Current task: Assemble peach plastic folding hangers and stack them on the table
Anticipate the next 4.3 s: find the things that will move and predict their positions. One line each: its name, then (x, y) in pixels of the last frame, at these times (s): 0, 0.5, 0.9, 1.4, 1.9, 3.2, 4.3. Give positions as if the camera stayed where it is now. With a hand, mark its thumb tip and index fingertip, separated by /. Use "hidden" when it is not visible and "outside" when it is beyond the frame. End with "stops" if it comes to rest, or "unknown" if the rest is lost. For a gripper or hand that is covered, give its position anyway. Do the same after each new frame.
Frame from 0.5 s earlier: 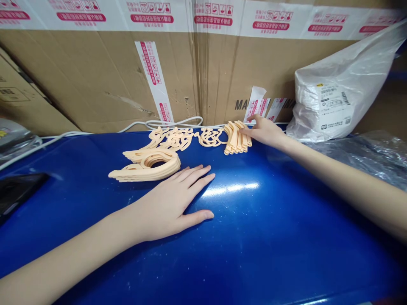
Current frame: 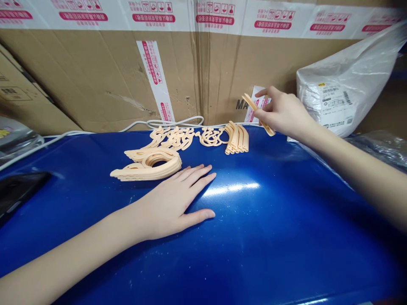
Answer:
long peach hanger arm: (258, 114) (232, 194) (238, 204) (238, 208) (239, 210) (244, 210) (244, 210)
long peach hanger arm: (260, 113) (231, 187) (236, 197) (236, 201) (236, 202) (239, 202) (239, 202)
peach hanger hook: hidden hidden hidden hidden hidden (213, 137) (205, 123)
left hand: (216, 215)/(217, 175) (218, 200)/(219, 180) (216, 206)/(218, 199) (214, 210)/(212, 209) (215, 216)/(207, 213) (220, 245)/(212, 177) (215, 232)/(206, 178)
right hand: (253, 115)/(255, 102) (240, 196)/(231, 188) (242, 205)/(230, 192) (240, 209)/(235, 200) (240, 209)/(235, 200) (210, 140)/(211, 136) (207, 137)/(208, 140)

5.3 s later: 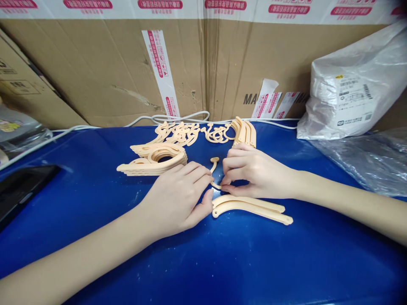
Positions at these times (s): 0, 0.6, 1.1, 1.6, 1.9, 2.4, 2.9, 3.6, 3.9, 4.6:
peach hanger hook: (213, 177) (213, 178) (221, 173) stops
small notched peach hanger piece: hidden hidden hidden hidden (168, 133) (165, 130) (251, 144) (251, 159) (255, 162) (256, 163)
left hand: (212, 189)/(214, 183) (213, 191)/(212, 186) (186, 126)/(183, 133) (179, 140)/(175, 135) (176, 138)/(174, 136) (177, 125)/(176, 122) (258, 139)/(260, 143) (242, 126)/(229, 127) (197, 139)/(188, 134) (194, 139)/(188, 139)
right hand: (222, 188)/(225, 189) (225, 182)/(226, 184) (267, 167)/(287, 175) (259, 168)/(276, 174) (259, 167)/(276, 173) (264, 165)/(273, 174) (267, 151)/(265, 152) (274, 154)/(272, 164) (273, 153)/(272, 161) (273, 155)/(267, 158)

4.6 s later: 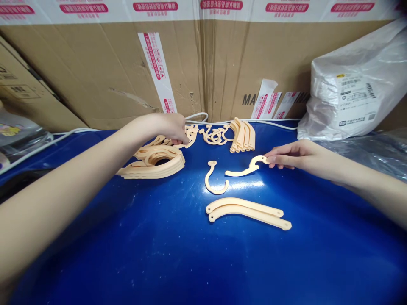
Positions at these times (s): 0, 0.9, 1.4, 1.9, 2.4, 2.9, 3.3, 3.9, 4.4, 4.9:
small notched peach hanger piece: (186, 140) (230, 159) (223, 169) (224, 177) (224, 178) (237, 190) (247, 176) stops
left hand: (186, 144)/(180, 144) (222, 171)/(215, 175) (215, 179)/(217, 177) (213, 182)/(214, 182) (214, 182)/(214, 182) (226, 196)/(231, 198) (213, 197)/(220, 182) (224, 220)/(224, 211) (228, 228)/(226, 209) (210, 194)/(214, 194)
right hand: (267, 161)/(261, 164) (265, 170)/(265, 169) (263, 169)/(264, 169) (263, 172)/(260, 169) (272, 167)/(271, 179) (254, 191)/(245, 180) (266, 173)/(258, 167) (264, 173)/(263, 170) stops

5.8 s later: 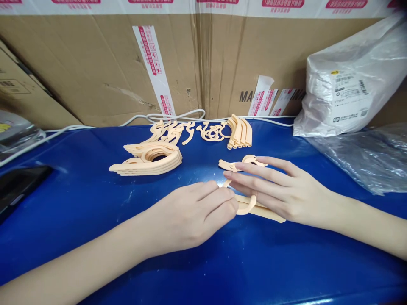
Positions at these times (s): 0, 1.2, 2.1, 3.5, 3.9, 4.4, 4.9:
long peach hanger arm: (258, 212) (258, 212) (258, 212) (212, 211) (211, 203) (213, 202) (220, 204)
peach hanger hook: (240, 202) (245, 173) (253, 158) (280, 189) (271, 181) (251, 181) (256, 173)
left hand: (227, 209)/(230, 208) (214, 195)/(233, 183) (219, 220)/(216, 209) (233, 221)/(219, 220) (228, 213)/(218, 209) (228, 213)/(224, 210) (230, 217)/(233, 210)
right hand: (254, 196)/(232, 186) (251, 188)/(238, 184) (256, 169)/(250, 174) (264, 198)/(263, 174) (264, 192)/(246, 144) (246, 192)/(236, 177) (253, 178)/(247, 170)

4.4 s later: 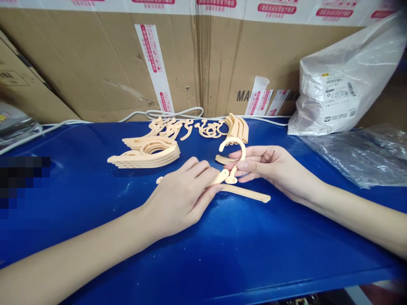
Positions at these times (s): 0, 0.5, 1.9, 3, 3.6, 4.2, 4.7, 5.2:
peach hanger hook: (240, 158) (245, 151) (245, 154) (252, 152) (247, 153) (249, 150) (251, 147) (249, 151)
left hand: (219, 187)/(217, 188) (221, 190)/(224, 187) (220, 185)/(232, 172) (216, 183)/(229, 174) (215, 182)/(230, 172) (221, 183)/(231, 170) (223, 183)/(231, 170) (219, 182)/(229, 172)
right hand: (236, 167)/(227, 157) (242, 156)/(238, 152) (243, 162)/(235, 154) (246, 163)/(245, 150) (246, 159)/(237, 149) (247, 156)/(240, 146) (249, 154)/(242, 143) (245, 158)/(239, 148)

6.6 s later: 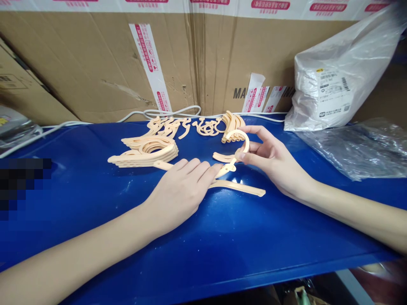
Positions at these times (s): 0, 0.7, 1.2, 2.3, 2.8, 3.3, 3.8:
long peach hanger arm: (193, 175) (192, 177) (194, 178) (200, 186) (189, 187) (178, 198) (173, 213)
long peach hanger arm: (235, 186) (235, 186) (235, 186) (232, 187) (218, 186) (235, 178) (230, 182)
peach hanger hook: (243, 147) (242, 148) (242, 150) (221, 153) (207, 149) (202, 150) (202, 160)
left hand: (206, 177)/(218, 167) (207, 179)/(220, 166) (207, 179)/(221, 166) (213, 172)/(209, 186) (208, 164)/(208, 168) (203, 163)/(212, 173) (210, 176)/(216, 180)
right hand: (236, 156)/(238, 131) (237, 156)/(236, 132) (236, 157)/(235, 135) (224, 186)/(222, 173) (225, 184)/(221, 183) (229, 192)/(234, 187) (225, 194)/(239, 193)

